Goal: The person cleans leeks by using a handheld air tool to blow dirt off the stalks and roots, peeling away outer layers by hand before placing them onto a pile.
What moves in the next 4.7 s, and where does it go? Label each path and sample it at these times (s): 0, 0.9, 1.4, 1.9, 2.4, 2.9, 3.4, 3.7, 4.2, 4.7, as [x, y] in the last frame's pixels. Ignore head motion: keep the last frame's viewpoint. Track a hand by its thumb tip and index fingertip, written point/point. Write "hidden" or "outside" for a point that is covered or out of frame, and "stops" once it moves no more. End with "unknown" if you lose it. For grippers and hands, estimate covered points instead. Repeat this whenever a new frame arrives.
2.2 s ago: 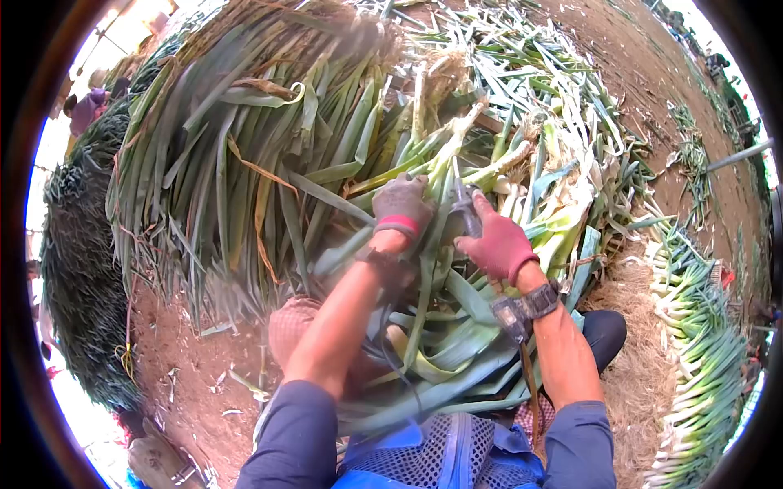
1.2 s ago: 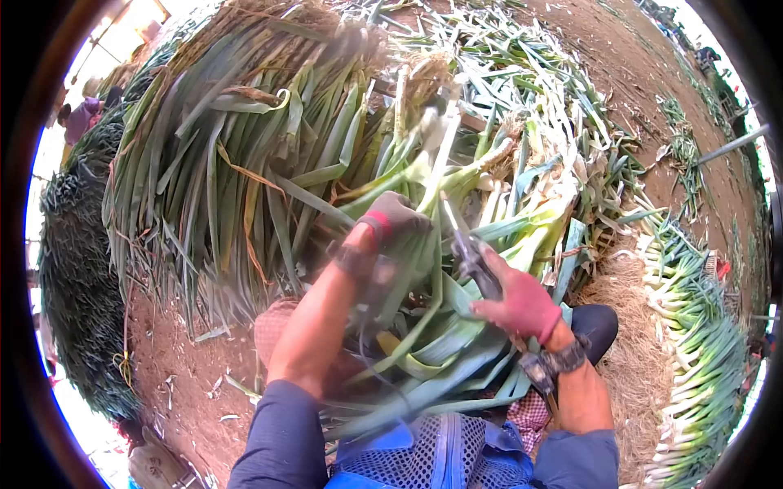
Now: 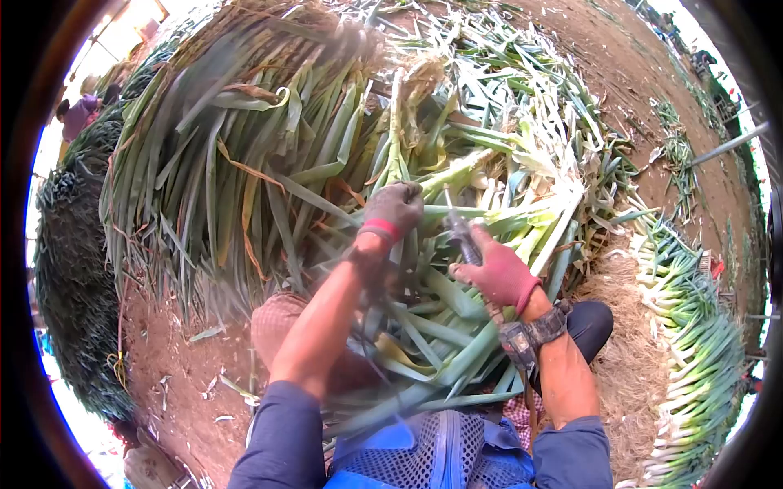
handheld air blow gun: [462, 236] [501, 189] [503, 236] [539, 275] [509, 260] [414, 235] [387, 184] [377, 145] [397, 178] [478, 234]
thick leek: [438, 181] [455, 175] [460, 178] [512, 130] [520, 235] hidden hidden hidden hidden hidden
long thin leek: [394, 147] [394, 147] [394, 147] [394, 147] [394, 147] [362, 156] [357, 151] [356, 147] [369, 159] [454, 188]
left hand: [422, 194]/[419, 185] [436, 195]/[428, 185] [445, 204]/[430, 196] [503, 160]/[488, 151] [499, 250]/[494, 235] [366, 176]/[351, 168] [376, 187]/[357, 173] [376, 190]/[351, 165] [383, 207]/[370, 196] [456, 247]/[449, 223]
right hand: [455, 261]/[478, 215] [491, 205]/[512, 180] [493, 266]/[518, 219] [530, 311]/[552, 255] [504, 307]/[520, 240] [423, 271]/[426, 213] [394, 210]/[395, 170] [385, 165]/[383, 129] [402, 205]/[407, 160] [481, 277]/[485, 208]

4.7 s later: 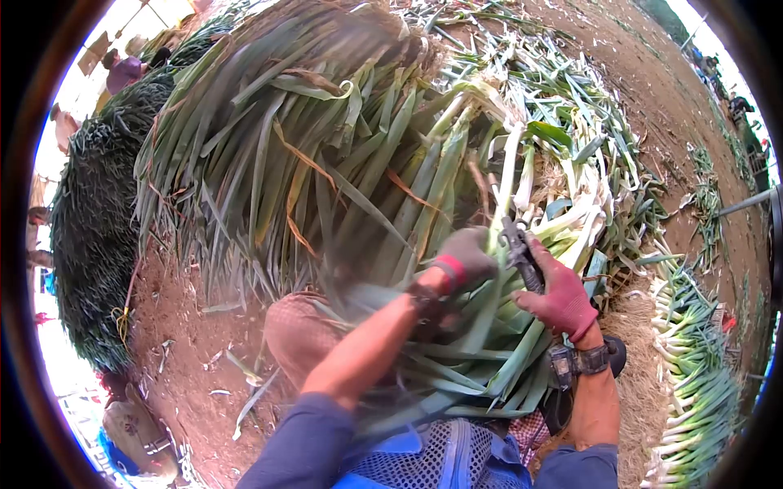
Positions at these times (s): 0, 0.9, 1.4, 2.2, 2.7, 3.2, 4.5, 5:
handheld air blow gun: [520, 254] [444, 184] [446, 159] [449, 216] [461, 199] [548, 264] [472, 183] [493, 138]
long thin leek: [502, 208] [556, 231] [556, 231] [556, 231] hidden hidden hidden hidden
curved leek: hidden [433, 127] [435, 125] [430, 140] [431, 141] [496, 164] hidden hidden
thick leafy leek: [453, 153] [453, 153] [453, 153] [453, 153] [453, 153] [453, 153] [453, 143] [458, 137]
left hand: [495, 264]/[490, 241] [417, 150]/[410, 137] [427, 147]/[421, 133] [428, 169]/[408, 166] [427, 176]/[409, 172] [491, 198]/[476, 193] [464, 182]/[456, 173] [452, 159]/[440, 148]
right hand: [517, 295]/[530, 231] [437, 210]/[457, 172] [441, 182]/[456, 150] [445, 247]/[459, 197] [459, 226]/[475, 175] [543, 309]/[566, 238] [463, 202]/[483, 167] [484, 152]/[503, 126]

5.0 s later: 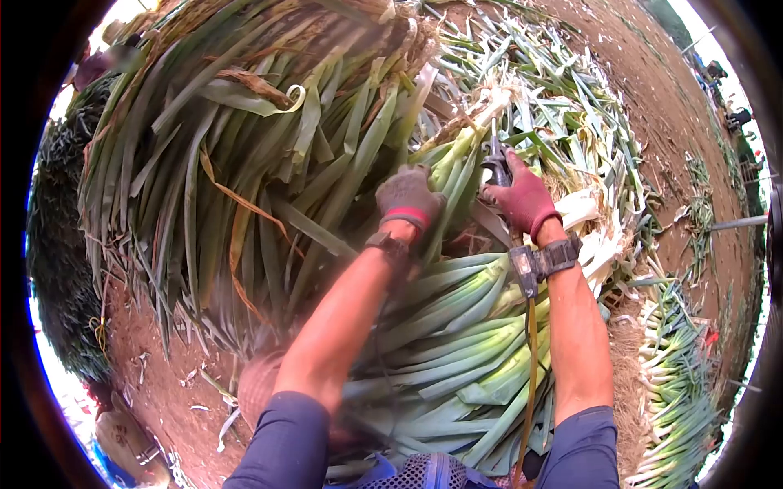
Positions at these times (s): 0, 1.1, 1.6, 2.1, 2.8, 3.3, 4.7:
handheld air blow gun: [498, 165] [486, 240] [507, 212] [512, 318] [503, 337] [462, 305] [492, 330]
thick leafy leek: [450, 159] [454, 177] [468, 189] [470, 160] [505, 263] [500, 266] hidden
yellowish leek: hidden hidden hidden hidden [442, 215] [433, 219] [523, 280]
left hand: [441, 190]/[426, 172] [440, 226]/[425, 208] [435, 241]/[420, 226] [457, 207]/[432, 180] [466, 280]/[465, 258] [408, 248]/[414, 238] [476, 302]/[479, 291]
right hand: [485, 187]/[512, 148] [472, 279]/[501, 223] [495, 239]/[525, 193] [499, 362]/[525, 298] [501, 392]/[520, 317] [461, 342]/[472, 272] [490, 375]/[510, 300]

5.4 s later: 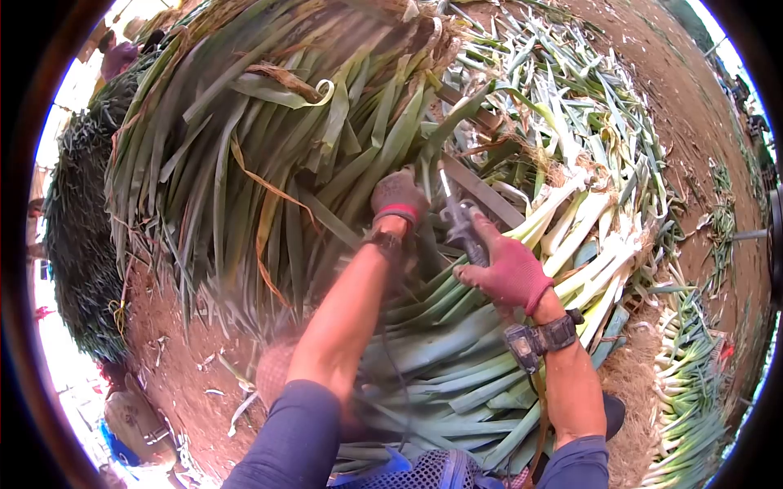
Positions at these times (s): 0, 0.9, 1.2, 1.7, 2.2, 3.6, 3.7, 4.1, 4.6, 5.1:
handheld air blow gun: [462, 230] [465, 151] [475, 153] [505, 294] [537, 319] [487, 295] [496, 298] [518, 287] [527, 309] [513, 259]
small thin leek: [431, 144] [428, 139] [434, 140] [447, 210] [470, 230] [548, 259] stops
bunch of unpeeled leeks: hidden hidden hidden hidden hidden [355, 152] [354, 159] [382, 183] [420, 230] [453, 175]
left hand: [412, 183]/[411, 173] [434, 175]/[414, 161] [436, 181]/[418, 170] [450, 242]/[436, 231] [466, 265]/[448, 235] [327, 204]/[309, 179] [320, 201]/[309, 183] [352, 240]/[345, 223] [378, 345]/[359, 297] [482, 235]/[471, 213]
right hand: [461, 270]/[478, 210] [461, 175]/[481, 134] [470, 174]/[490, 132] [498, 334]/[518, 264] [521, 359]/[551, 292] [480, 338]/[506, 269] [484, 341]/[512, 271] [506, 333]/[536, 262] [514, 357]/[548, 285] [511, 298]/[530, 236]

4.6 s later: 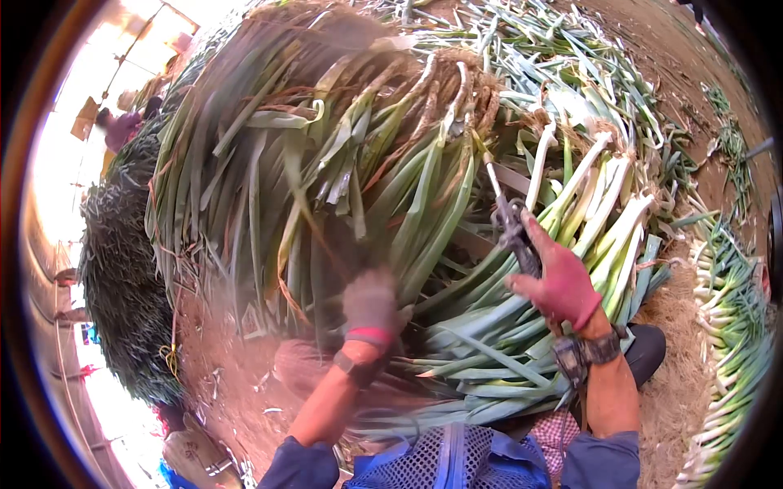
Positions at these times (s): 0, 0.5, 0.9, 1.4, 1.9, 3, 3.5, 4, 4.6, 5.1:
handheld air blow gun: [514, 232] [499, 200] [504, 142] [503, 151] [503, 155] [568, 241] [483, 201] [481, 127] [500, 166] [531, 224]
bunch of unpeeled leeks: [416, 196] [412, 153] stops
slender leek: [466, 165] [473, 158] [475, 138] [477, 128] [477, 134] [565, 223] hidden hidden hidden hidden
curved leek: hidden hidden hidden hidden hidden [458, 125] [450, 126] [449, 121] [473, 148] [557, 239]
left hand: [404, 307]/[380, 266] [467, 187]/[456, 173] [482, 163]/[460, 153] [479, 155]/[470, 142] [484, 153]/[465, 144] [563, 281]/[541, 264] [445, 162]/[436, 149] [450, 154]/[437, 146] [473, 190]/[463, 173] [523, 280]/[514, 270]
right hand: [512, 277]/[529, 209] [505, 233]/[510, 178] [510, 167]/[511, 125] [512, 178]/[511, 135] [512, 181]/[512, 137] [568, 284]/[573, 215] [485, 234]/[493, 178] [484, 148]/[489, 110] [504, 194]/[510, 144] [526, 260]/[537, 199]

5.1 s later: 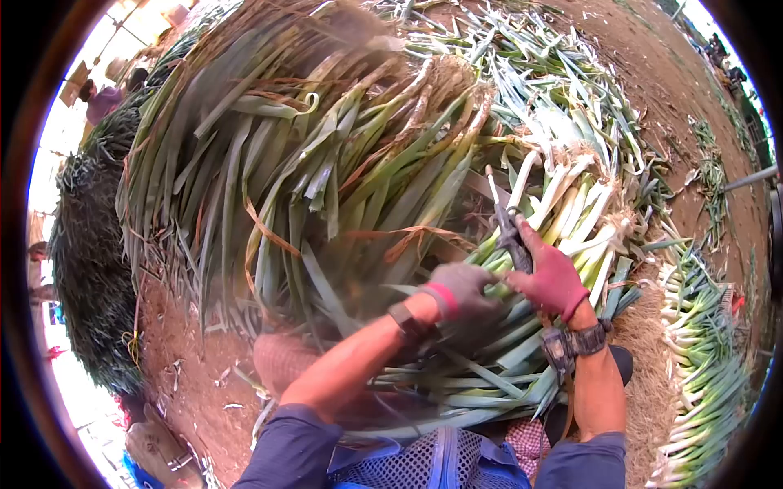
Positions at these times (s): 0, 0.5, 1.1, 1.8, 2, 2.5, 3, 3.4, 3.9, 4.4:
handheld air blow gun: [511, 240] [471, 220] [486, 176] [497, 158] [490, 184] [502, 149] [501, 239] [504, 206] [523, 235] [567, 271]
thick leek: [455, 165] [455, 160] [454, 154] [462, 149] [464, 154] [464, 155] [468, 174] [475, 200] [485, 194] [510, 189]
left hand: [498, 293]/[490, 283] [450, 230]/[451, 215] [441, 190]/[434, 178] [455, 182]/[442, 175] [461, 185]/[447, 183] [459, 197]/[441, 181] [459, 215]/[449, 205] [465, 243]/[450, 228] [466, 229]/[462, 213] [495, 217]/[489, 207]
right hand: [505, 274]/[520, 215] [469, 250]/[482, 202] [481, 200]/[497, 162] [493, 176]/[509, 142] [489, 207]/[502, 167] [497, 163]/[512, 131] [495, 276]/[512, 222] [500, 234]/[518, 188] [516, 269]/[533, 214] [551, 308]/[580, 240]

